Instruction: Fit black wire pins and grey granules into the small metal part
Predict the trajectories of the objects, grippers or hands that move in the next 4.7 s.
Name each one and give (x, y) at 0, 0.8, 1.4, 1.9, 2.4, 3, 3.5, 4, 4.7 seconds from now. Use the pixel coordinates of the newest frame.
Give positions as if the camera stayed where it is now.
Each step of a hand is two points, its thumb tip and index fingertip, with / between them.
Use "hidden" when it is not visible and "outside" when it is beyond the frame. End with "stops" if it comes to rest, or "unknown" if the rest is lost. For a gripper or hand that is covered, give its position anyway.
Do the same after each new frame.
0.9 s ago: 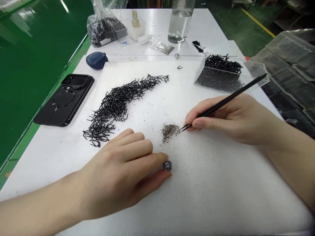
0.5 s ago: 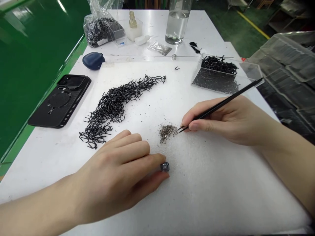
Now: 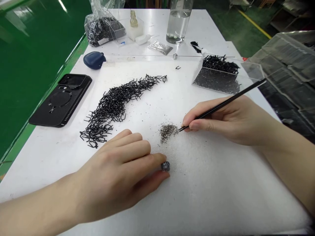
black tweezers: (222, 105) (222, 104) (222, 104) (221, 102) (220, 100) (220, 99) (220, 101) stops
right hand: (185, 128)/(184, 127) (187, 129)/(184, 126) (186, 128)/(184, 126) (186, 126)/(184, 126) (186, 124)/(187, 125) (188, 122)/(189, 123) (187, 124)/(187, 125) stops

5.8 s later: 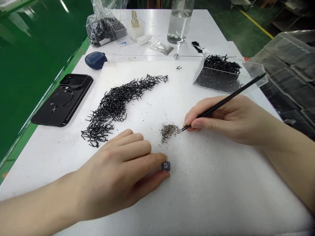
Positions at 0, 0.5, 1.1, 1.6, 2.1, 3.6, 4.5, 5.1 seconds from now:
black tweezers: (222, 103) (222, 102) (222, 104) (222, 103) (222, 102) (210, 132) (220, 110) (222, 114)
left hand: (163, 168)/(163, 165) (162, 168)/(164, 165) (163, 168)/(164, 166) (163, 168)/(165, 165) (164, 168)/(164, 166) (166, 168)/(156, 167) (167, 168)/(162, 164) (165, 167)/(162, 164)
right hand: (189, 128)/(186, 125) (188, 126)/(186, 124) (186, 128)/(186, 125) (188, 128)/(186, 126) (187, 126)/(185, 125) (181, 158)/(179, 160) (178, 132)/(179, 132) (177, 133)/(175, 131)

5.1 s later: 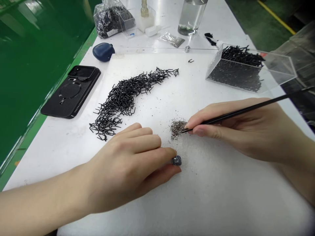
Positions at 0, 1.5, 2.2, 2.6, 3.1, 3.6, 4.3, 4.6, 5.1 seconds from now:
black tweezers: (246, 109) (245, 106) (245, 109) (243, 104) (245, 106) (243, 105) (242, 105) (243, 107) (244, 107)

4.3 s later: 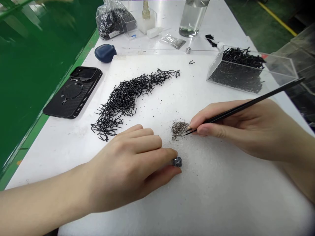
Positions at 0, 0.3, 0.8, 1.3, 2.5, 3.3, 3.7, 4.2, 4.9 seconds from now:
black tweezers: (243, 106) (244, 108) (245, 108) (245, 108) (248, 113) (229, 130) (231, 129) (233, 128) (233, 122)
left hand: (174, 165)/(172, 161) (176, 165)/(172, 161) (175, 166)/(172, 162) (174, 166)/(171, 163) (174, 165)/(170, 162) (178, 167)/(166, 164) (176, 164)/(179, 156) (179, 168)/(174, 162) (175, 166)/(172, 161)
right hand: (193, 131)/(192, 128) (192, 131)/(191, 130) (192, 129)/(190, 128) (192, 131)/(191, 129) (198, 137)/(197, 138) (194, 155)/(192, 156) (190, 153)/(188, 151) (192, 149)/(191, 153) (193, 149)/(192, 151)

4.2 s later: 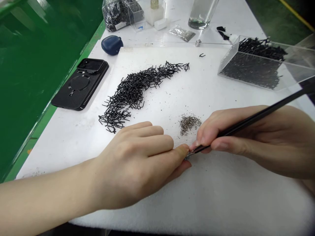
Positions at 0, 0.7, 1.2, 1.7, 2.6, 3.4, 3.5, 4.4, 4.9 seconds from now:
black tweezers: (251, 121) (253, 114) (251, 117) (251, 119) (251, 118) (250, 120) (251, 119) (254, 112) (256, 107)
left hand: (188, 162)/(181, 156) (183, 160)/(180, 155) (184, 158)/(178, 155) (184, 158)/(179, 157) (184, 159)/(180, 154) (186, 161)/(180, 155) (187, 162)/(180, 155) (183, 158)/(180, 152) (187, 163)/(189, 145)
right hand: (203, 143)/(202, 147) (205, 142)/(203, 144) (202, 143)/(200, 144) (202, 145)/(199, 147) (204, 145)/(201, 145) (204, 144)/(203, 148) (204, 144)/(203, 148) (207, 141)/(205, 144) (214, 140)/(210, 137)

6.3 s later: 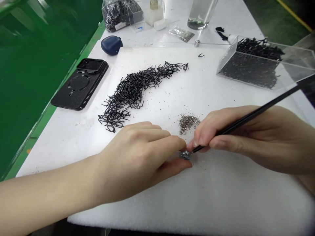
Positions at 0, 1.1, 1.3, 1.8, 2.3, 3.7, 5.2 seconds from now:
black tweezers: (251, 116) (249, 118) (249, 119) (259, 100) (271, 83) (262, 95) (244, 123)
left hand: (188, 162)/(178, 153) (187, 160)/(178, 152) (186, 156)/(179, 150) (186, 161)/(178, 154) (187, 159)/(179, 151) (184, 155)/(178, 151) (190, 159)/(179, 150)
right hand: (205, 147)/(199, 145) (209, 147)/(203, 148) (206, 148)/(202, 149) (211, 123)/(213, 129) (212, 115)/(215, 118) (213, 130)/(214, 126) (205, 151)/(203, 148)

